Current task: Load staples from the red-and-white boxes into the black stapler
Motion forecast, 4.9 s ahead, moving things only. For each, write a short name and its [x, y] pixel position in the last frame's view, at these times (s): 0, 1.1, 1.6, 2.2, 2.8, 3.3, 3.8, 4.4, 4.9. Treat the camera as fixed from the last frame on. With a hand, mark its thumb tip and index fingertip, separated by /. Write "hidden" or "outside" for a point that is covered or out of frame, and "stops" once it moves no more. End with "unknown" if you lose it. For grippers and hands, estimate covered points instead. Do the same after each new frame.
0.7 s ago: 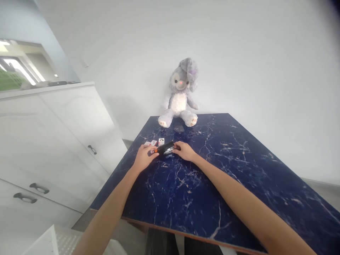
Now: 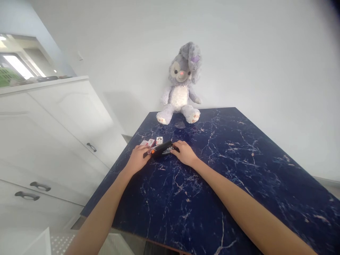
black stapler: [162, 149] [164, 149] [164, 151] [166, 149] [167, 151] [196, 169] [198, 167] [201, 164] [201, 164]
red-and-white staple box: [151, 142] [151, 142] [149, 142] [173, 167] [194, 188] [194, 188] [194, 188] [195, 187] [201, 178]
small white box with picture: [159, 140] [159, 140] [159, 140] [159, 140] [165, 140] [196, 159] stops
left hand: [151, 153]/[153, 150] [149, 145]/[151, 139] [150, 144]/[149, 140] [171, 170]/[174, 159] [160, 142]/[165, 142] [184, 163]/[190, 156] [179, 164]/[181, 156] [182, 168]/[184, 161] [190, 185]/[195, 169]
right hand: [172, 150]/[172, 148] [171, 152]/[170, 141] [170, 153]/[172, 150] [176, 150]/[173, 144] [177, 153]/[170, 144] [202, 173]/[205, 171] [219, 174]/[211, 166] [209, 188]/[204, 183] [200, 187]/[199, 173]

